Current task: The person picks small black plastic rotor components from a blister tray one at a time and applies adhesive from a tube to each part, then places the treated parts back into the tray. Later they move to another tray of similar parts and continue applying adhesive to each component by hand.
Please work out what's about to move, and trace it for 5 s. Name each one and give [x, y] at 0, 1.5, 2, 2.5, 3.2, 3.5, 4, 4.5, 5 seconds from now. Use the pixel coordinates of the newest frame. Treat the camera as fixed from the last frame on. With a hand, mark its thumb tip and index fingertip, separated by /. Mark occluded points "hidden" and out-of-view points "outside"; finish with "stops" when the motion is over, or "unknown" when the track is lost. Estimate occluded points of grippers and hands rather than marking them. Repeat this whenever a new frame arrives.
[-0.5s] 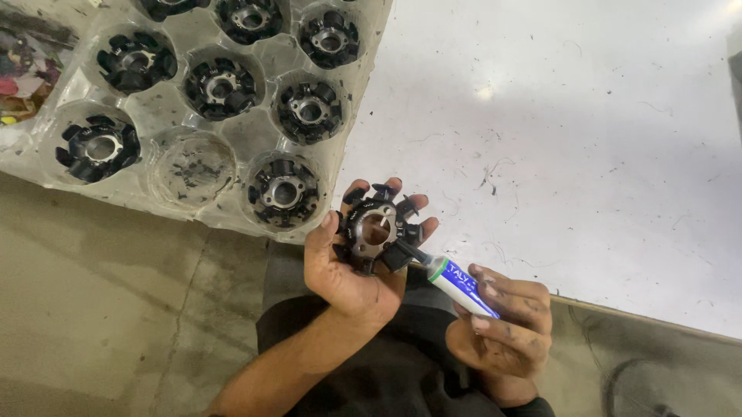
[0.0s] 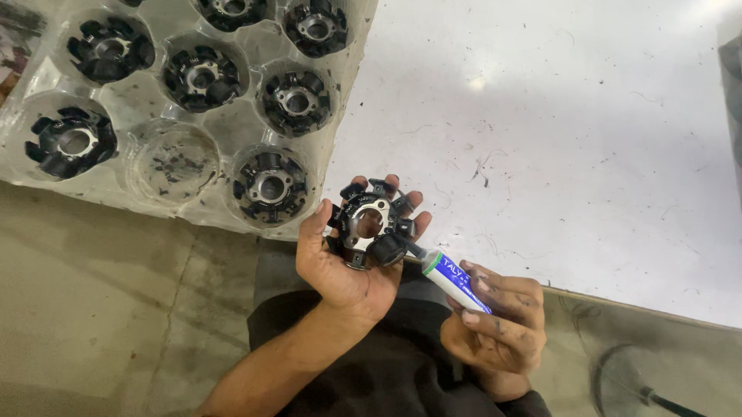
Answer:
blue and white adhesive tube: [452, 280] [494, 248] [460, 253] [427, 291] [420, 293] [424, 294] [426, 285] [434, 291] [473, 307]
black rotor with metal hub: [370, 224] [173, 159] stops
black rotor with metal hub: [202, 78] [191, 85] [240, 209] [333, 244] [340, 243] [337, 242] [341, 241] [344, 245] [311, 238]
left hand: [319, 204]/[361, 183] [213, 91]/[195, 65] [210, 257]/[226, 155] [296, 248]/[337, 221] [309, 232]/[349, 207] [300, 231]/[340, 213] [286, 225]/[330, 199] [288, 224]/[336, 204] [246, 213]/[302, 186]
right hand: [450, 287]/[473, 310] [507, 262]/[532, 268] [472, 264]/[496, 267] [433, 306]/[455, 321] [429, 311]/[442, 322] [431, 311]/[443, 324] [427, 308]/[445, 319] [432, 310]/[457, 324] [472, 317]/[502, 335]

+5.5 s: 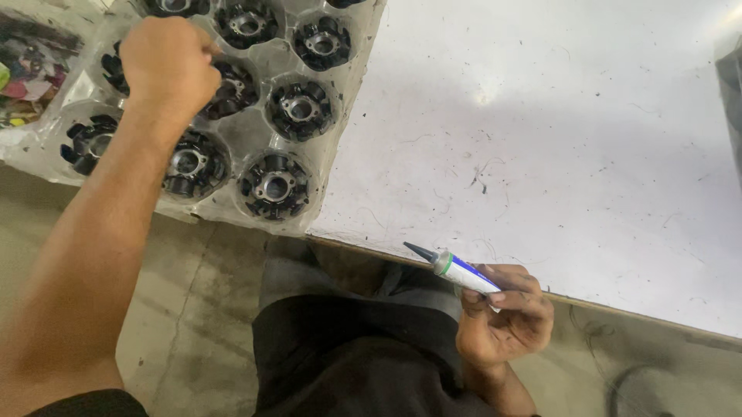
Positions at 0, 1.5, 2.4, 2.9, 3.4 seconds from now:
blue and white adhesive tube: [464, 273] [454, 300] [445, 297] [456, 289] [441, 279]
black rotor with metal hub: [300, 110] [356, 239] [360, 240] [348, 231] [353, 227]
left hand: [206, 58]/[214, 53] [357, 258]/[377, 218] [365, 248]/[382, 213] [301, 225]/[338, 188] [309, 211]/[349, 190]
right hand: [469, 284]/[499, 296] [459, 303]/[493, 323] [437, 327]/[464, 330] [445, 298]/[475, 318] [441, 282]/[459, 307]

